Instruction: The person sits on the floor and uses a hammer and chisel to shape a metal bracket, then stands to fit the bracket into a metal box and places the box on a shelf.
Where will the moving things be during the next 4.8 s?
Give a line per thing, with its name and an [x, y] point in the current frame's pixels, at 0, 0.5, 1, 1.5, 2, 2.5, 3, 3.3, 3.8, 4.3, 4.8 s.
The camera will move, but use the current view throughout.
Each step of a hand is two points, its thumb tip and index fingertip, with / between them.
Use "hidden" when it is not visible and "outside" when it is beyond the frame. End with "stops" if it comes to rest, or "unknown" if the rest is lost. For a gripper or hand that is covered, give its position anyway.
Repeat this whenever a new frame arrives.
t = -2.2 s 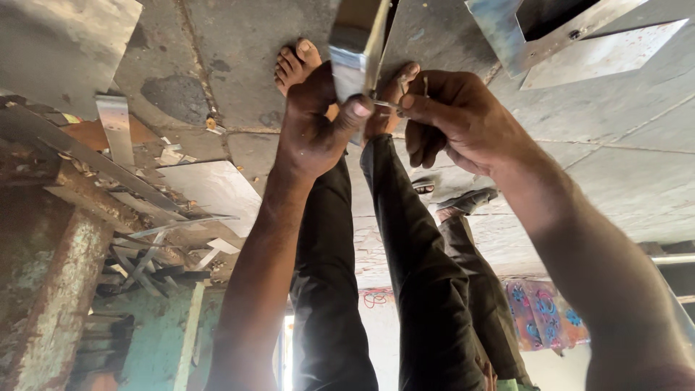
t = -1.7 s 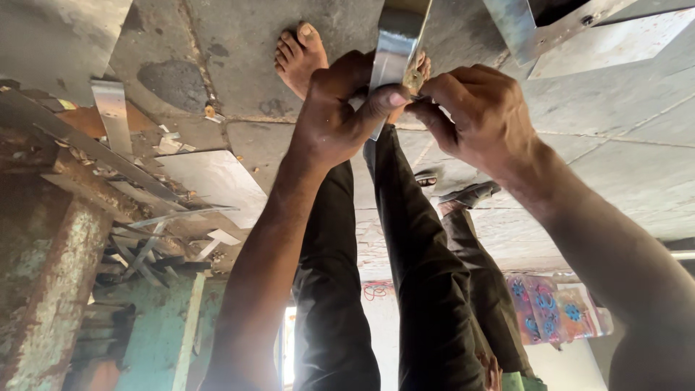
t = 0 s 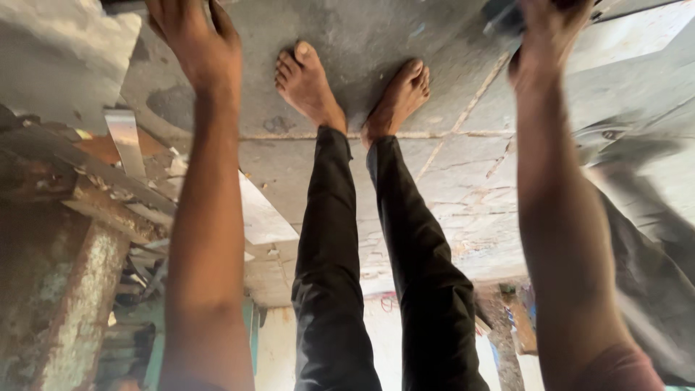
blue-tinted steel box with hinged window lid: [521, 11] [531, 74] [493, 9] outside outside outside outside outside outside outside outside
brass-tinted steel box with hinged window lid: [147, 4] outside stops
small steel latch bracket: hidden hidden hidden hidden hidden hidden hidden hidden [613, 6] [539, 22] [541, 25]
left hand: [219, 14]/outside [398, 25]/outside unknown
right hand: [512, 4]/outside [470, 201]/[486, 106] [506, 70]/[509, 57] outside/[428, 5] [491, 37]/[492, 36] unknown

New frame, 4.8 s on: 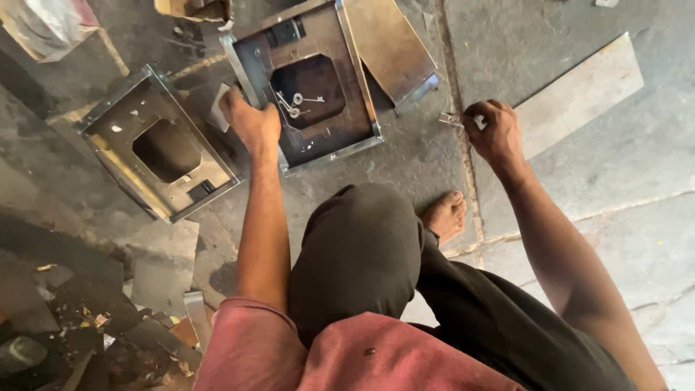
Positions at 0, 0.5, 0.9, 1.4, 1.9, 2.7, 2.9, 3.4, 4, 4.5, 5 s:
blue-tinted steel box with hinged window lid: [304, 87] [333, 67] [360, 78] [358, 86] [352, 85] [347, 86] [346, 87] [344, 88] stops
small steel latch bracket: [460, 119] [523, 75] [455, 74] [333, 34] [387, 24] [361, 32] [359, 33] [356, 33] [355, 33] [354, 19] [351, 22]
left hand: [267, 104]/[239, 81] [350, 74]/[339, 11] [418, 102]/[449, 75] [332, 42]/[338, 34] [393, 30]/[392, 20] [375, 34]/[376, 22] [371, 43]/[374, 30] [369, 43]/[371, 31] [369, 42]/[373, 30] [362, 33]/[368, 29] [357, 34]/[367, 32]
right hand: [467, 118]/[470, 114] [516, 91]/[520, 90] [460, 100]/[473, 87] [427, 132]/[428, 64] [430, 124]/[423, 95] [419, 130]/[420, 85] [416, 131]/[416, 85] [412, 133]/[413, 86] [409, 135]/[411, 87] [407, 136]/[410, 88] [404, 137]/[408, 88]

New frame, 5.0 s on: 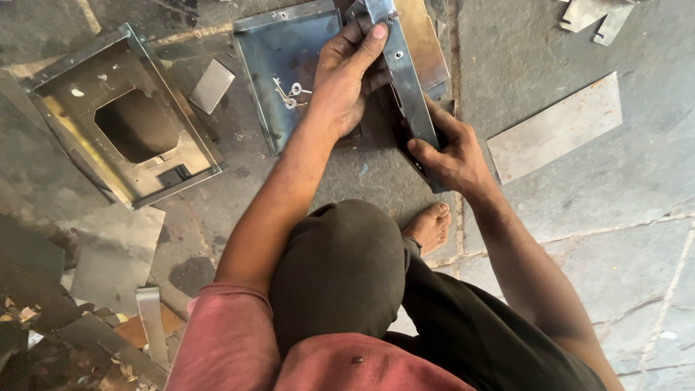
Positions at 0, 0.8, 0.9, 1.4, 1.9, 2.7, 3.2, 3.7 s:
blue-tinted steel box with hinged window lid: [350, 87] [365, 88] [365, 85] [303, 77] [319, 85] [333, 82] stops
brass-tinted steel box with hinged window lid: [128, 119] [128, 119] [128, 119] [128, 119] [128, 119] [128, 119] [102, 150] [126, 123]
small steel latch bracket: [374, 15] [342, 90] hidden hidden hidden hidden hidden hidden
left hand: [380, 29]/[387, 29] [320, 70]/[332, 65] [296, 84]/[299, 77] [268, 124]/[234, 107] [291, 127]/[270, 112] [162, 188]/[160, 196] [169, 195]/[162, 191] [181, 171]/[189, 166]
right hand: [411, 145]/[418, 95] [448, 141]/[455, 100] [463, 128]/[467, 87] [393, 95]/[391, 81] [460, 105]/[464, 98] [356, 148]/[348, 154] [354, 147]/[349, 153] [357, 148]/[356, 150]

